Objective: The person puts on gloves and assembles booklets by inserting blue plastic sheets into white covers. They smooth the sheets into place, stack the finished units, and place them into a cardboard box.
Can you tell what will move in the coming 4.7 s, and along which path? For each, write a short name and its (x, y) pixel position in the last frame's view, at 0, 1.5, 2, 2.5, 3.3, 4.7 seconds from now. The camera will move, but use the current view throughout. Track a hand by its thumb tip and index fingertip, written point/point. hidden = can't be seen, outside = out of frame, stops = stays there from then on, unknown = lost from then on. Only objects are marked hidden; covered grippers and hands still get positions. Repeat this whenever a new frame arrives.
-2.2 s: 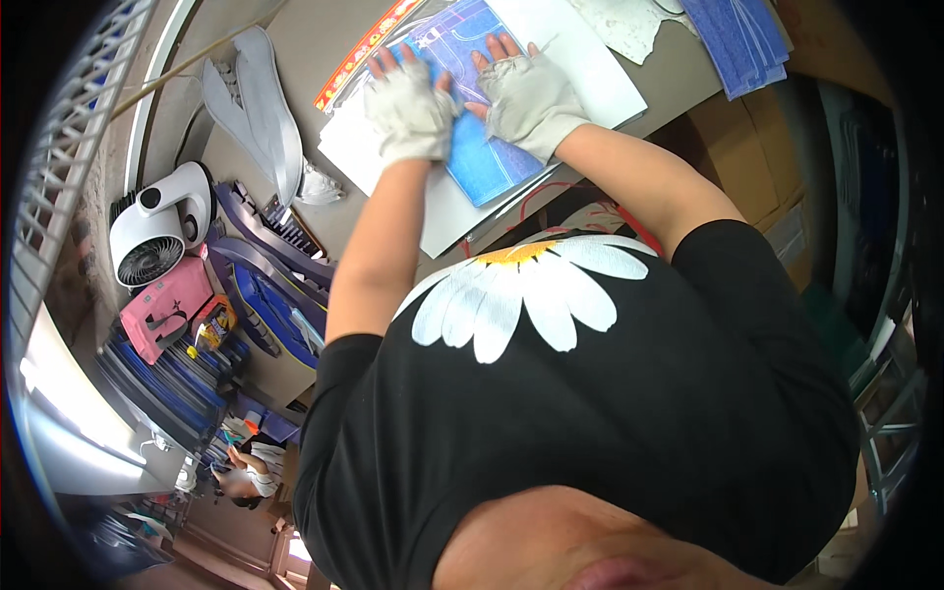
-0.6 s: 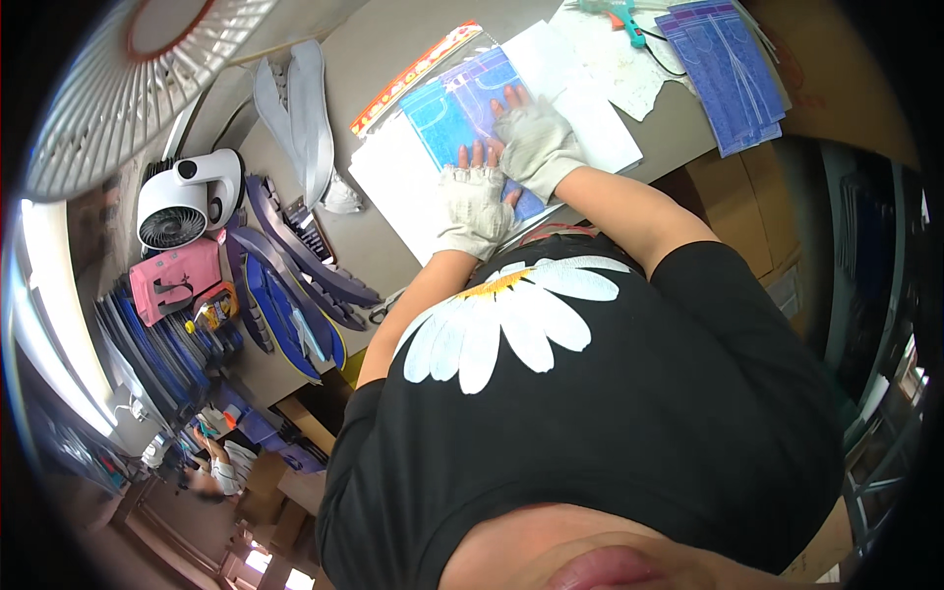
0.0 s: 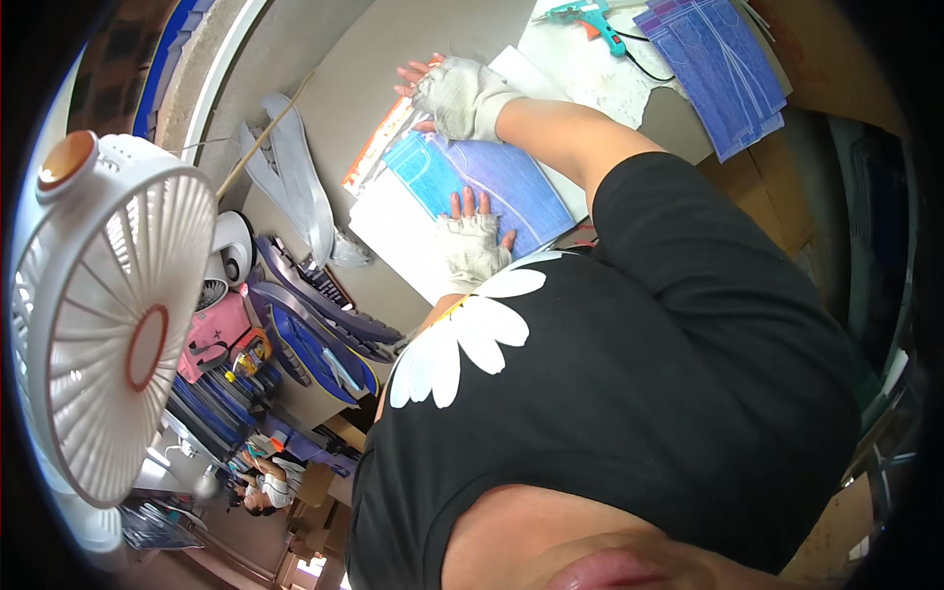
stack of blue denim-print sheets: (479, 184) (454, 275) (421, 242) (451, 278) (485, 324) (466, 316)
left hand: (509, 237)/(482, 195) (431, 222)/(409, 204) (453, 223)/(438, 203) (484, 239)/(476, 225) (382, 270)/(406, 239) (404, 283)/(409, 255)
right hand: (422, 129)/(403, 88) (517, 139)/(501, 125) (525, 155)/(513, 127) (549, 183)/(538, 177) (573, 189)/(555, 165) (557, 175)/(548, 170)

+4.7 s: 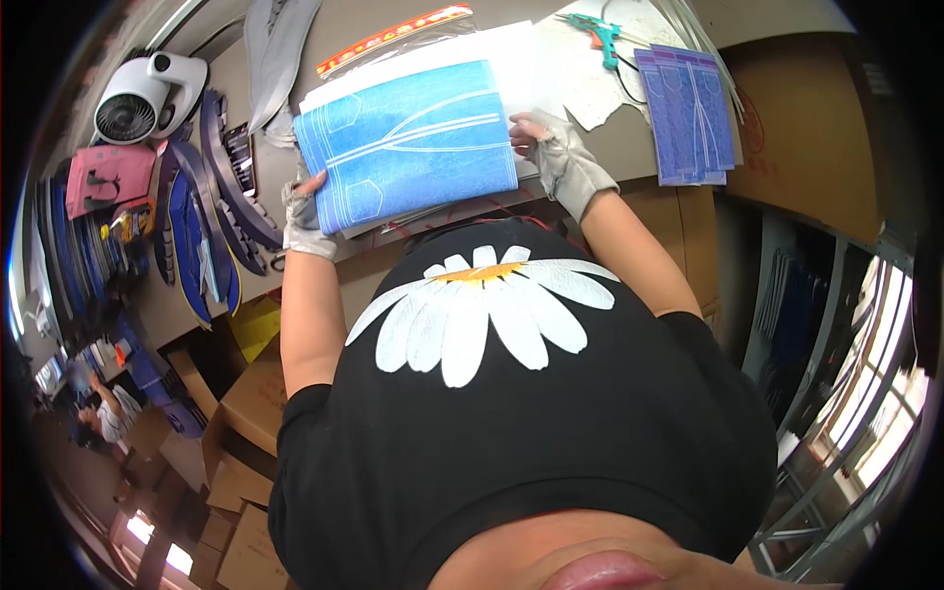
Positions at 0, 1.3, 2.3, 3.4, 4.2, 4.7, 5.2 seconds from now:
stack of blue denim-print sheets: (409, 145) (419, 161) (423, 156) (396, 147) (409, 148) (387, 152) (366, 156)
folded blue denim-print sheet: hidden hidden hidden hidden hidden (512, 104) (477, 117)
left hand: (323, 174)/(339, 158) (334, 164)/(351, 161) (336, 162)/(346, 159) (318, 169)/(326, 159) (325, 165)/(333, 159) (304, 176)/(314, 169) (285, 175)/(297, 164)
right hand: (520, 124)/(512, 120) (492, 150)/(489, 149) (507, 133)/(507, 145) (524, 118)/(522, 123) (483, 113)/(488, 123) (518, 105)/(519, 113) (530, 114)/(533, 121)

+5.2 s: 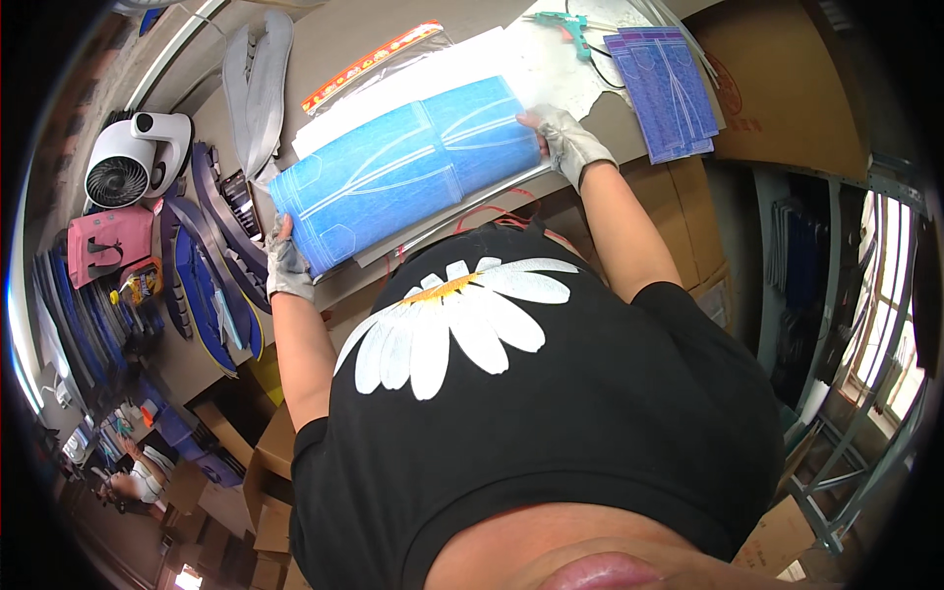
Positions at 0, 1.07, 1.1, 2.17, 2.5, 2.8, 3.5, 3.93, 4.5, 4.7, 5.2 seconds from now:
stack of blue denim-print sheets: (364, 184) (361, 189) (367, 191) (373, 187) (362, 183) (374, 175) (328, 195) (351, 201) (360, 199) (373, 193) (382, 199)
folded blue denim-print sheet: (479, 133) (458, 107) (458, 107) (458, 107) (458, 107) (458, 107) (458, 107) hidden hidden hidden hidden
folded blue denim-print sheet: hidden hidden hidden (458, 151) (458, 165) (467, 156) (461, 97) (453, 112) stops
left hand: (288, 215)/(298, 203) (275, 223)/(292, 210) (281, 219)/(297, 207) (299, 220)/(309, 207) (284, 216)/(299, 203) (292, 209)/(307, 196) (258, 238)/(272, 218) (275, 230)/(287, 218) (281, 226)/(294, 213) (290, 221)/(306, 206) (297, 223)/(313, 211)
right hand: (516, 117)/(520, 123) (508, 135)/(514, 145) (493, 135)/(496, 145) (471, 142)/(470, 127) (483, 140)/(467, 132) (484, 133)/(479, 122) (546, 116)/(537, 120) (514, 147)/(512, 157) (521, 155)/(521, 166) (472, 167)/(471, 174) (445, 169)/(435, 165)

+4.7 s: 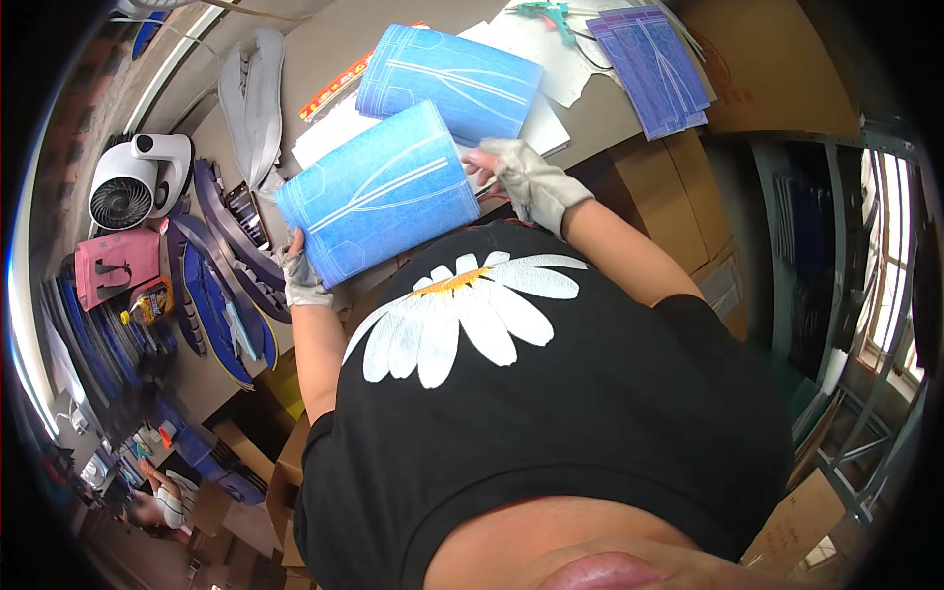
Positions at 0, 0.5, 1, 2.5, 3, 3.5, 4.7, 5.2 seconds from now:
stack of blue denim-print sheets: (378, 192) (387, 195) (370, 187) (317, 194) (360, 213) (376, 204) stops
folded blue denim-print sheet: (451, 83) (451, 83) (451, 83) (451, 83) (451, 83) (496, 85) (451, 83) (448, 95)
folded blue denim-print sheet: hidden hidden (484, 134) (536, 88) (482, 81) (513, 79) (640, 128) (586, 56)
left hand: (297, 226)/(311, 212) (304, 229)/(319, 217) (291, 227)/(306, 213) (256, 247)/(276, 226) (287, 238)/(296, 225) (307, 117)/(309, 114) (368, 73)/(361, 66) (369, 64)/(362, 43)
right hand: (473, 155)/(473, 163) (447, 158)/(437, 157) (524, 108)/(519, 97) (604, 95)/(600, 90) (567, 95)/(563, 90) (551, 95)/(535, 81) (688, 175)/(678, 163) (656, 128)/(639, 111)

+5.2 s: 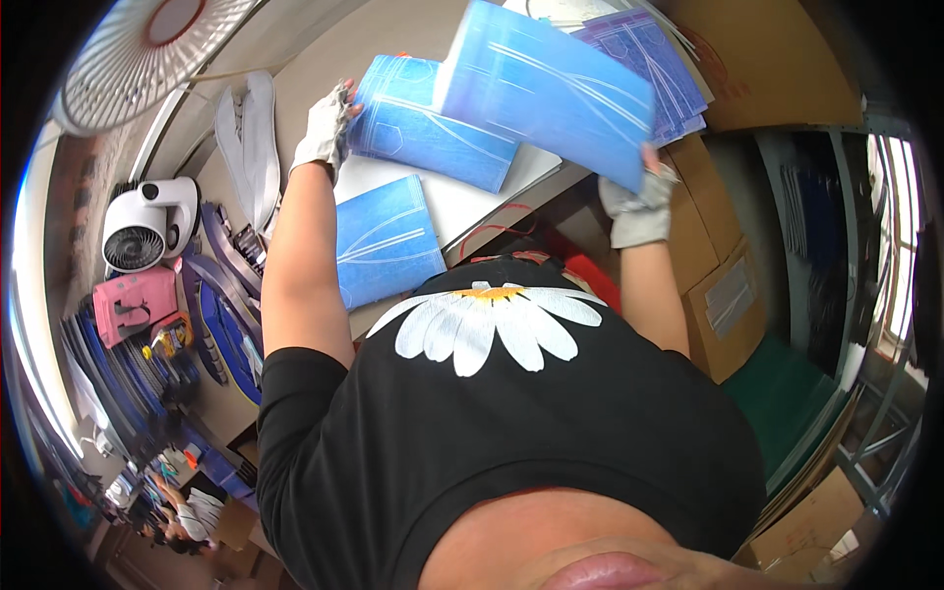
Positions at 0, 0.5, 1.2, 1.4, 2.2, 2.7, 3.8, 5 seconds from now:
stack of blue denim-print sheets: (376, 243) (363, 250) (367, 254) (364, 264) (353, 241) (349, 212) (340, 219) (295, 241)
folded blue denim-print sheet: (431, 130) (434, 157) (434, 157) (434, 157) hidden hidden hidden hidden
folded blue denim-print sheet: (549, 88) (435, 136) (383, 240) (383, 240) (383, 240) (383, 240) hidden hidden
folded blue denim-print sheet: hidden hidden hidden hidden hidden (472, 143) (447, 118) hidden
left hand: (350, 107)/(341, 85) (299, 264)/(271, 256) (309, 277)/(308, 269) (303, 291)/(306, 276) (289, 280)/(297, 261) (283, 262)/(291, 240) (275, 277)/(284, 254) (254, 302)/(260, 280)
right hand: (642, 142)/(624, 125) (533, 148)/(534, 146) (437, 225)/(434, 228) (424, 245)/(420, 244) (409, 223)/(401, 205) (530, 139)/(517, 123) (512, 130)/(522, 129) (544, 112)/(533, 106)

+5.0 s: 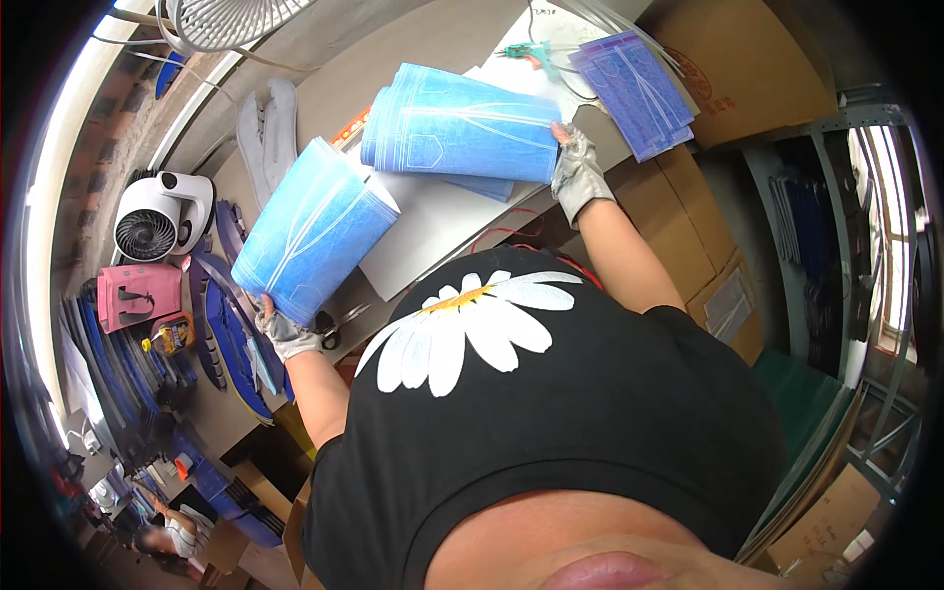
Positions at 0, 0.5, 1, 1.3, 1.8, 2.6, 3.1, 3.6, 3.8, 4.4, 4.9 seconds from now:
stack of blue denim-print sheets: (313, 232) (357, 217) (375, 207) (356, 199) (374, 195) (393, 188) (334, 209) (351, 215) (370, 207) (362, 194) (328, 204)
folded blue denim-print sheet: hidden hidden hidden hidden hidden hidden (492, 126) (473, 122) (478, 119) (478, 119) hidden
folded blue denim-print sheet: hidden hidden hidden hidden hidden hidden hidden hidden hidden (487, 142) (480, 120)
left hand: (264, 291)/(271, 273) (282, 269)/(294, 252) (298, 253)/(309, 235) (287, 256)/(297, 236) (293, 249)/(303, 229) (304, 234)/(316, 218) (274, 271)/(283, 254) (280, 272)/(290, 253) (290, 258)/(302, 240) (287, 244)/(296, 225) (263, 268)/(274, 247)
right hand: (551, 121)/(540, 118) (503, 140)/(505, 143) (426, 173)/(424, 171) (470, 138)/(472, 152) (439, 159)/(438, 166) (452, 150)/(442, 141) (576, 103)/(567, 98) (521, 135)/(543, 127) (436, 171)/(433, 170) (541, 118)/(537, 108) (551, 122)/(550, 120)

